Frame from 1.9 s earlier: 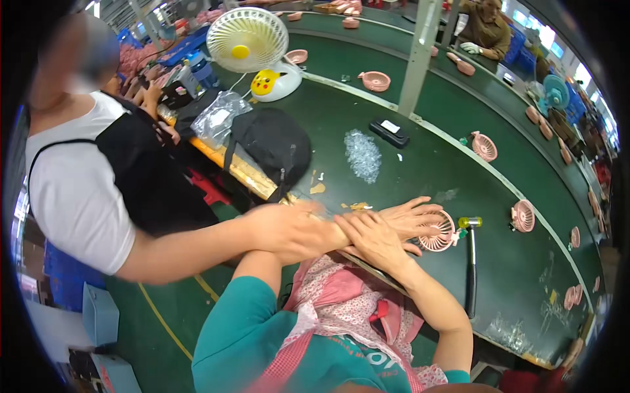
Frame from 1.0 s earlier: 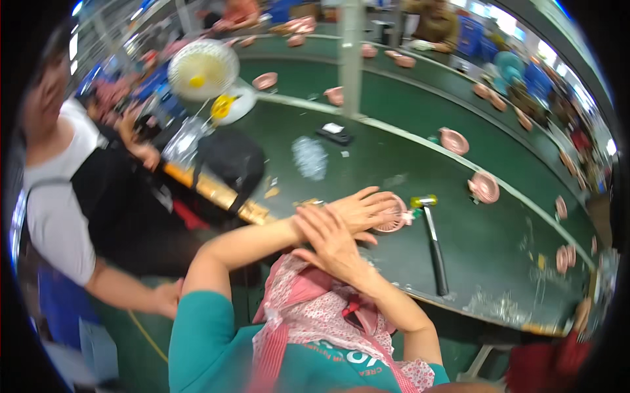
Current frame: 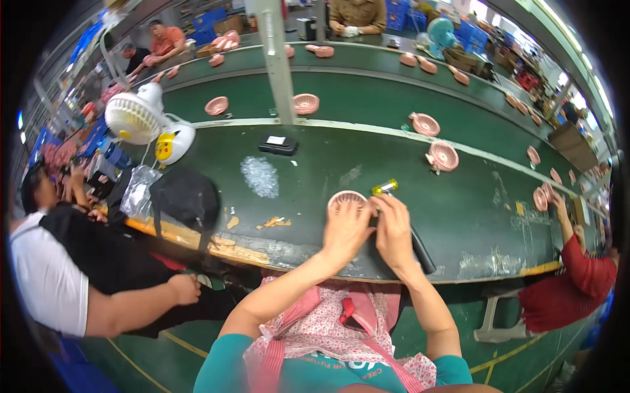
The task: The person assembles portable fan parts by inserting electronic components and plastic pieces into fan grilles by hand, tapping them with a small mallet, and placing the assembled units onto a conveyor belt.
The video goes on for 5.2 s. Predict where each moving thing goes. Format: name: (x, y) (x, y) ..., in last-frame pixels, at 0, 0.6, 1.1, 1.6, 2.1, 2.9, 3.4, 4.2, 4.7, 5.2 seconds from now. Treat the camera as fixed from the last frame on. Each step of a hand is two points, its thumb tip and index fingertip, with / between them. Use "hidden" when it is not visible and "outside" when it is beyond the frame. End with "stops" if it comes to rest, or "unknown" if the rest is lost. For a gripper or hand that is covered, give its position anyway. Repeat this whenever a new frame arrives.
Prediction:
pink fan grille with wired circuit board: (348, 209) (350, 196) (361, 197) (357, 189) (360, 185) (350, 195) (376, 176) (316, 219) (312, 204) (340, 200)
left hand: (372, 228)/(370, 203) (360, 222)/(364, 215) (371, 227)/(379, 216) (367, 214)/(376, 208) (373, 210)/(378, 204) (362, 214)/(363, 207) (392, 201)/(396, 190) (337, 241)/(336, 230) (331, 229)/(333, 220) (348, 220)/(345, 214)
right hand: (383, 219)/(377, 200) (341, 216)/(331, 201) (347, 225)/(341, 208) (363, 213)/(367, 190) (275, 275)/(262, 242) (360, 221)/(369, 193) (390, 204)/(394, 184) (354, 237)/(347, 232) (334, 228)/(336, 228) (358, 214)/(353, 214)

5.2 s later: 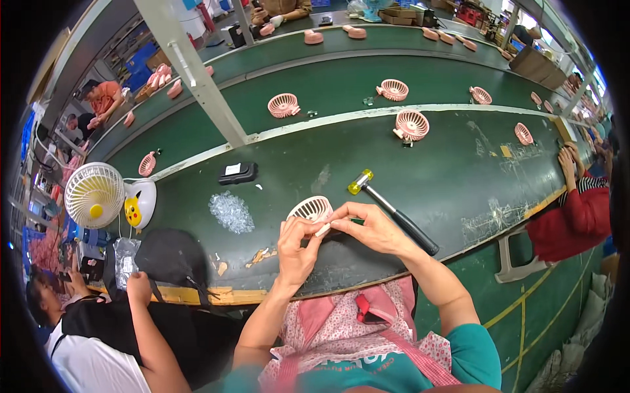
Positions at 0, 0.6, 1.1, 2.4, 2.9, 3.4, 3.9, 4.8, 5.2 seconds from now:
pink fan grille with wired circuit board: (310, 214) (329, 231) (318, 226) (317, 231) (311, 237) (314, 236) (314, 236) (317, 236) (338, 198)
small yellow-headed mallet with black handle: (394, 212) (394, 212) (394, 212) (391, 203) (402, 197) stops
left hand: (326, 231)/(320, 227) (327, 231)/(307, 211) (324, 246)/(315, 228) (251, 230)/(245, 223) (249, 230)/(248, 226) (279, 217)/(276, 214) (297, 208)/(300, 200) (292, 213)/(292, 206) (294, 219)/(292, 208)
right hand: (334, 224)/(329, 223) (343, 201)/(344, 202) (334, 205)/(334, 202) (368, 191)/(363, 175) (319, 216)/(318, 210) (321, 212)/(320, 207) (319, 214)/(317, 205) (320, 216)/(319, 208) (355, 173)/(351, 172)

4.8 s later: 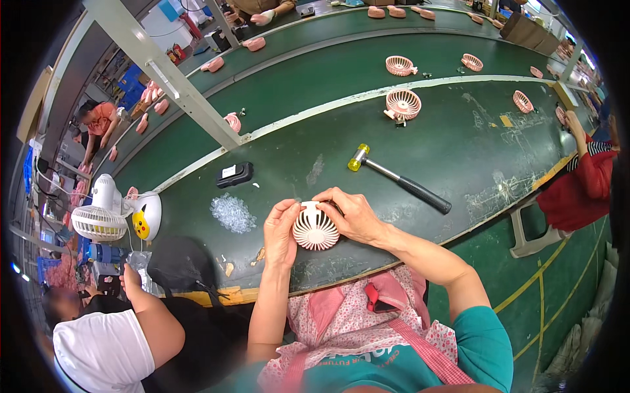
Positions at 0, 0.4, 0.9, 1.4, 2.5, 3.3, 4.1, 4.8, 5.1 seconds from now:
pink fan grille with wired circuit board: (316, 228) (335, 187) (326, 215) (321, 231) (359, 225) (372, 68) stops
pink fan grille with wired circuit board: (231, 123) (231, 123) (231, 123) (231, 123) (231, 123) (317, 88) (315, 189) (283, 195) (279, 200)
left hand: (293, 206)/(294, 200) (298, 212)/(294, 202) (296, 212)/(295, 208) (293, 204)/(295, 196) (324, 222)/(322, 217) (314, 228)/(313, 216) (308, 224)/(317, 211) (309, 208)/(309, 203) (308, 207)/(305, 204)
right hand: (321, 207)/(319, 200) (352, 160)/(349, 159) (332, 184)/(331, 180) (323, 205)/(320, 197) (340, 219)/(321, 220) (311, 105)/(316, 95) (337, 185)/(327, 187) (322, 212)/(321, 208) (318, 208)/(317, 202)

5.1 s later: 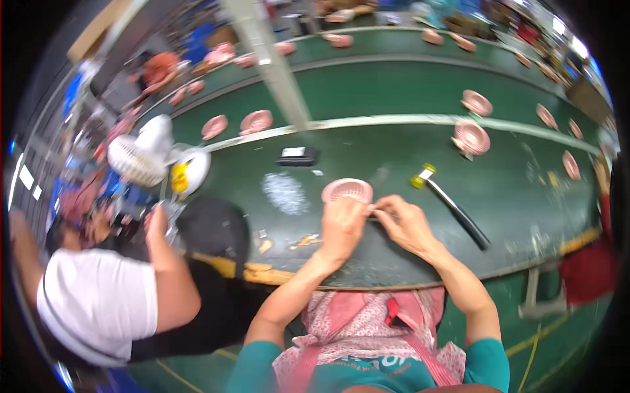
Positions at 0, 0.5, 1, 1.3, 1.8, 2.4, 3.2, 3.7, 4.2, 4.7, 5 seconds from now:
pink fan grille with wired circuit board: (348, 195) (362, 210) (380, 220) (382, 219) (377, 222) (372, 237) (381, 226) (387, 232) (389, 233) (408, 178) (449, 104)
small yellow-headed mallet with black handle: (452, 205) (452, 205) (452, 205) (452, 205) (425, 217) (450, 201) stops
left hand: (366, 210)/(364, 206) (383, 213)/(379, 211) (388, 236)/(382, 212) (381, 244)/(377, 221) (384, 244)/(381, 222) (344, 218)/(341, 215) (361, 204)/(365, 196) (366, 214)/(366, 206) (360, 211)/(361, 204) (360, 205)/(358, 191) (364, 204)/(365, 195)
right hand: (376, 214)/(377, 207) (394, 210)/(386, 209) (401, 198)/(402, 196) (436, 205)/(441, 181) (419, 211)/(416, 198) (398, 209)/(394, 200) (382, 206)/(382, 198) (380, 212)/(377, 205) (382, 210)/(385, 206) (405, 165)/(407, 162) (414, 108)/(419, 99)

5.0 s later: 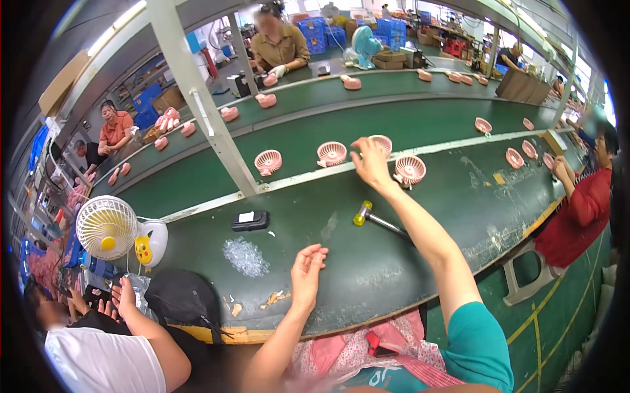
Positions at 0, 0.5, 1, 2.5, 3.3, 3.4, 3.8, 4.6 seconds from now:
pink fan grille with wired circuit board: (379, 145) (439, 137) stops
pink fan grille with wired circuit board: (332, 153) (311, 156) (307, 257) (342, 250) (342, 261) (340, 262) (337, 265) (332, 272)
small yellow-headed mallet with black handle: (400, 231) (400, 231) (400, 231) (400, 231) (401, 227) (398, 231) (390, 239) (404, 215)
left hand: (320, 254)/(319, 246) (327, 256)/(319, 243) (343, 266)/(346, 254) (336, 266)/(331, 262) (346, 282)/(338, 262) (345, 283)/(338, 262) (343, 283)/(334, 263) (293, 259)/(290, 253)
right hand: (350, 155)/(354, 145) (323, 175)/(329, 171) (348, 265)/(339, 250) (342, 260)/(337, 258) (392, 233)/(391, 217) (390, 232)/(388, 221) (381, 238)/(378, 228) (337, 249)/(335, 244)

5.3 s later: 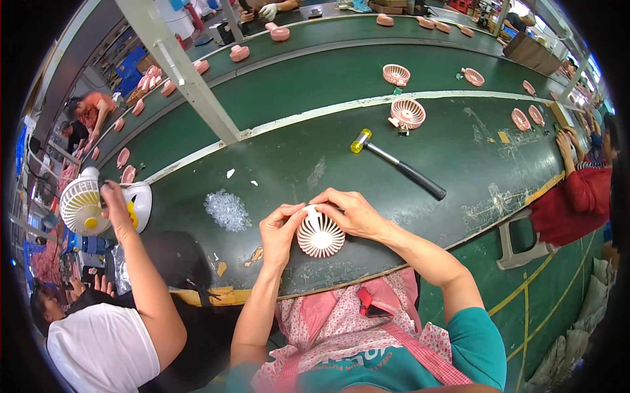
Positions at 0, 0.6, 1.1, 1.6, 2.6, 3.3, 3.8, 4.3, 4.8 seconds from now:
pink fan grille with wired circuit board: (321, 234) (323, 235) (319, 236) (342, 155) (403, 76) stops
pink fan grille with wired circuit board: (396, 74) (396, 74) (396, 74) (396, 74) (396, 74) (478, 54) (389, 133) (304, 211) (281, 204)
left hand: (303, 213)/(303, 204) (302, 209)/(305, 203) (298, 208)/(302, 204) (293, 208)/(292, 194) (339, 241)/(338, 222) (340, 248)/(341, 229) (332, 226)/(320, 200) (317, 215)/(314, 201) (305, 216)/(304, 204)
right hand: (318, 208)/(315, 202) (326, 204)/(328, 201) (319, 206)/(319, 204) (337, 146)/(338, 139) (445, 106)/(452, 96) (452, 81)/(454, 84) (414, 63)/(409, 59) (326, 199)/(320, 189) (320, 214)/(321, 208)

